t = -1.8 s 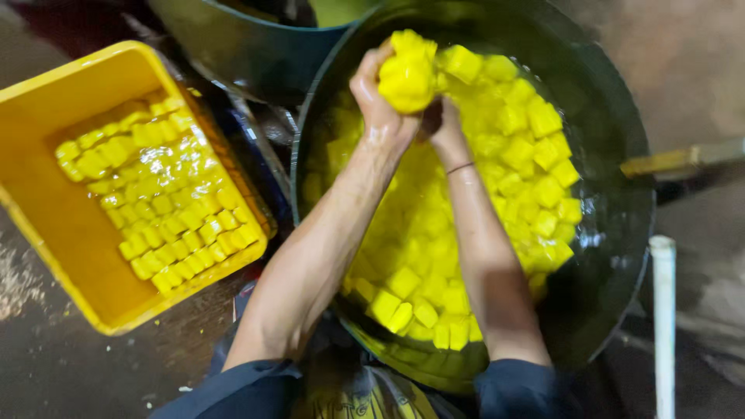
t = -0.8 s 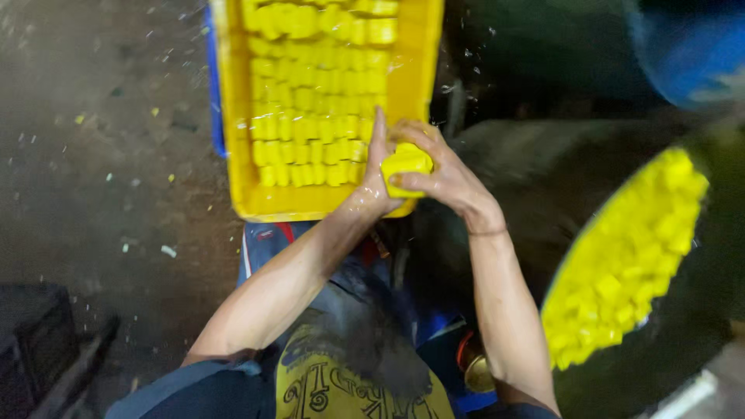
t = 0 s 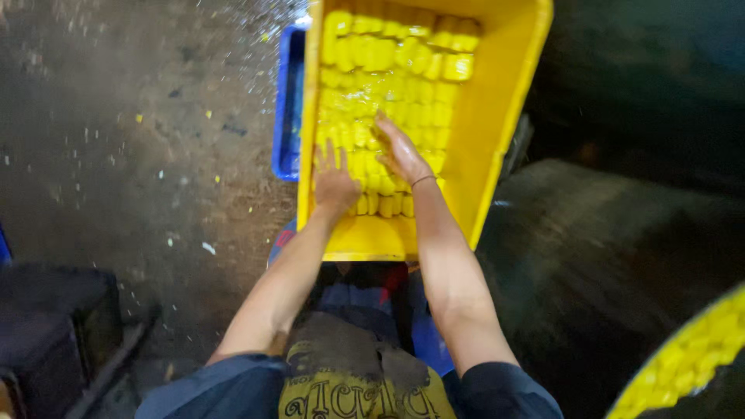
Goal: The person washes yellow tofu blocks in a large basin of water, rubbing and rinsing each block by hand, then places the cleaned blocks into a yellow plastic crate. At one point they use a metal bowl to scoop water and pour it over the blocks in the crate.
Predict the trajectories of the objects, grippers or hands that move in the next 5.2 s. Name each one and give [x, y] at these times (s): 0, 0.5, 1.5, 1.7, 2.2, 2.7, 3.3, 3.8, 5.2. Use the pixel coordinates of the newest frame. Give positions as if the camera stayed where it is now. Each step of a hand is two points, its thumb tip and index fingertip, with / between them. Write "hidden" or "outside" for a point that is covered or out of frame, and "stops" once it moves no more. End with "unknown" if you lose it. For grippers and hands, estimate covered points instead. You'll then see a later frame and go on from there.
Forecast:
stack of yellow tofu blocks: hidden hidden hidden [631, 228] [674, 278] outside [624, 212] [461, 205] hidden
left hand: [364, 176]/[345, 136] [626, 273]/[649, 262] [606, 255]/[620, 235] [629, 241]/[636, 219] [688, 249]/[695, 249] outside [636, 191]/[666, 162] [425, 147]/[457, 151] [526, 293]/[526, 289]
right hand: [358, 110]/[363, 87] [644, 374]/[639, 356] [685, 243]/[708, 238] [687, 228]/[718, 221] [689, 295]/[693, 284] [721, 226]/[719, 203] [688, 325]/[697, 291] [455, 213]/[451, 171] [548, 304]/[567, 292]

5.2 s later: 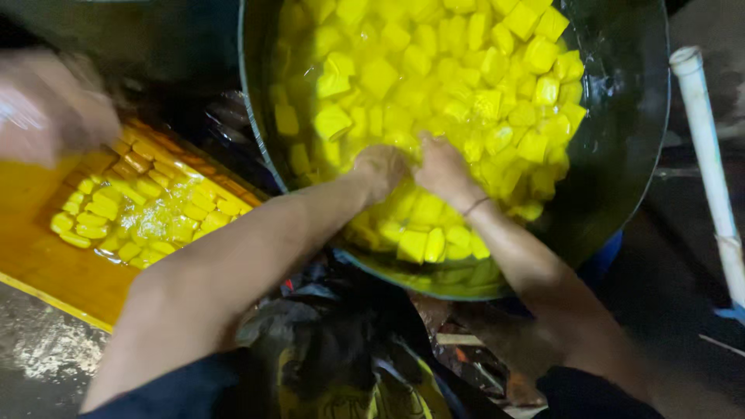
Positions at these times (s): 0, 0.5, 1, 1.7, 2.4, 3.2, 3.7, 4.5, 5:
stack of yellow tofu blocks: hidden hidden hidden [422, 19] [156, 55] [127, 224] hidden hidden hidden
left hand: [390, 178]/[392, 174] [371, 126]/[371, 119] [361, 33]/[344, 8] [391, 11]/outside [113, 63]/[113, 14] [120, 230]/[135, 215] [152, 255]/[121, 246] [413, 184]/[418, 173] [401, 178]/[403, 165]
right hand: [414, 163]/[417, 137] [422, 81]/[423, 67] [404, 23]/outside [399, 15]/outside [336, 68]/[318, 42] [80, 244]/[102, 237] [45, 266]/[75, 234] [428, 207]/[434, 183] [436, 185]/[431, 161]

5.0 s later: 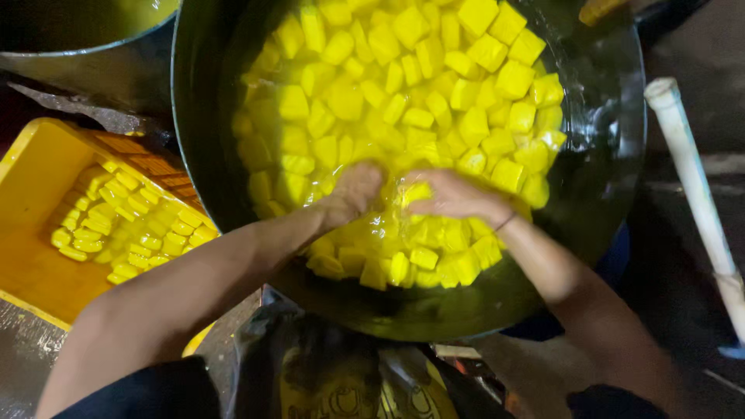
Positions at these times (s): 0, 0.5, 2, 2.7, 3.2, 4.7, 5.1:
stack of yellow tofu blocks: hidden [403, 106] [156, 44] [179, 251] hidden hidden hidden
left hand: [382, 197]/[384, 184] [424, 101]/[403, 83] [90, 48]/[86, 16] [142, 240]/[174, 208] [185, 215]/[177, 199] [349, 188]/[365, 178] [365, 159]/[384, 142]
right hand: [412, 208]/[410, 183] [416, 56]/[425, 48] [295, 138]/[292, 125] [163, 278]/[156, 248] [114, 231]/[112, 190] [431, 184]/[425, 173] [430, 75]/[421, 55]

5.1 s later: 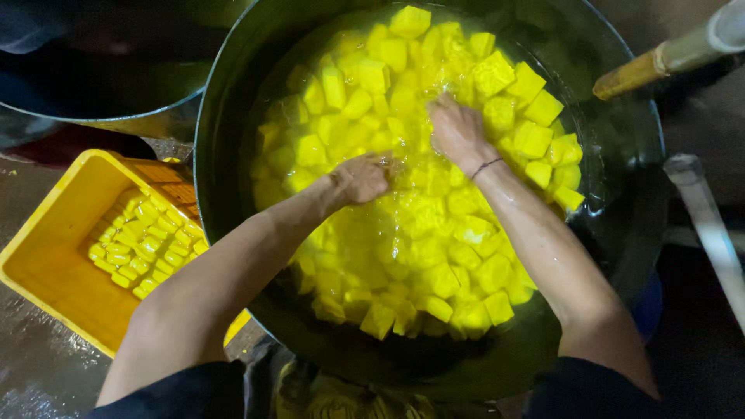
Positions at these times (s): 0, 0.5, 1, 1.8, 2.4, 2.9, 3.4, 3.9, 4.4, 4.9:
stack of yellow tofu blocks: hidden [409, 140] [309, 96] [202, 310] [225, 282] hidden hidden hidden hidden hidden
stack of yellow tofu blocks: hidden hidden hidden hidden hidden hidden hidden hidden [397, 131] [334, 111]
left hand: [372, 201]/[391, 185] [394, 111]/[411, 98] [264, 90]/[283, 60] [182, 278]/[210, 252] [216, 269]/[235, 273] [339, 223]/[346, 207] [335, 218]/[334, 206] [330, 156]/[335, 146] [376, 116]/[388, 103] [300, 92]/[317, 75]
right hand: [436, 125]/[429, 106] [415, 147]/[421, 124] [360, 71]/[366, 40] [187, 342]/[145, 298] [179, 309]/[199, 271] [397, 233]/[415, 197] [411, 204]/[414, 189] [395, 100]/[383, 83] [408, 135]/[410, 119] [343, 76]/[348, 76]

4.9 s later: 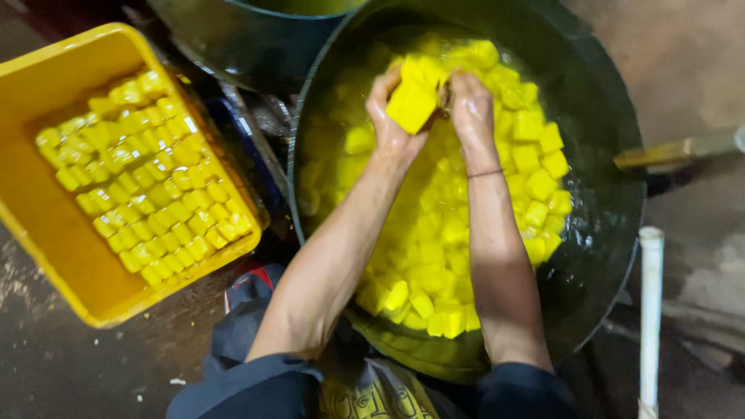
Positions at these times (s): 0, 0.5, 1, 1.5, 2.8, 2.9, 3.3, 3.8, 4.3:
stack of yellow tofu blocks: [416, 94] [235, 97] [207, 250] hidden hidden hidden hidden hidden hidden
stack of yellow tofu blocks: hidden hidden hidden hidden hidden hidden hidden [449, 157] [396, 62]
left hand: [394, 65]/[416, 57] [198, 75]/[214, 53] [171, 210]/[212, 191] [64, 233]/[92, 222] [402, 225]/[410, 222] [415, 212]/[416, 211] [419, 204]/[428, 187] [442, 129]/[457, 132] [351, 40]/[384, 31]
right hand: [431, 69]/[426, 73] [345, 138]/[339, 107] [174, 272]/[168, 224] [80, 290]/[118, 254] [439, 241]/[439, 219] [458, 200]/[463, 192] [448, 159]/[445, 150] [453, 159]/[460, 148] [399, 138]/[399, 128]

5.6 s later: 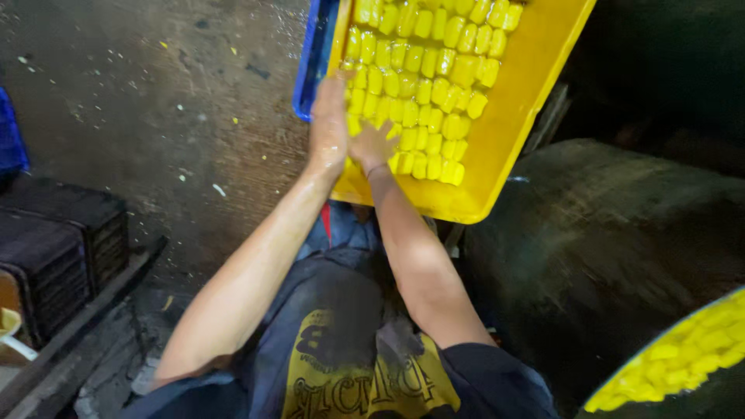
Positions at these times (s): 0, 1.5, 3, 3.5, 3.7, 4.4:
stack of yellow tofu blocks: hidden hidden outside [613, 202] [553, 231] [428, 147]
left hand: [343, 65]/[358, 59] [574, 279]/[576, 275] outside [618, 179]/[634, 172] [546, 194]/[560, 189] [428, 119]/[424, 105]
right hand: [332, 113]/[367, 93] [653, 328]/[648, 323] [744, 232]/[738, 212] [657, 308]/[685, 276] [545, 263]/[626, 222] [412, 137]/[453, 118]

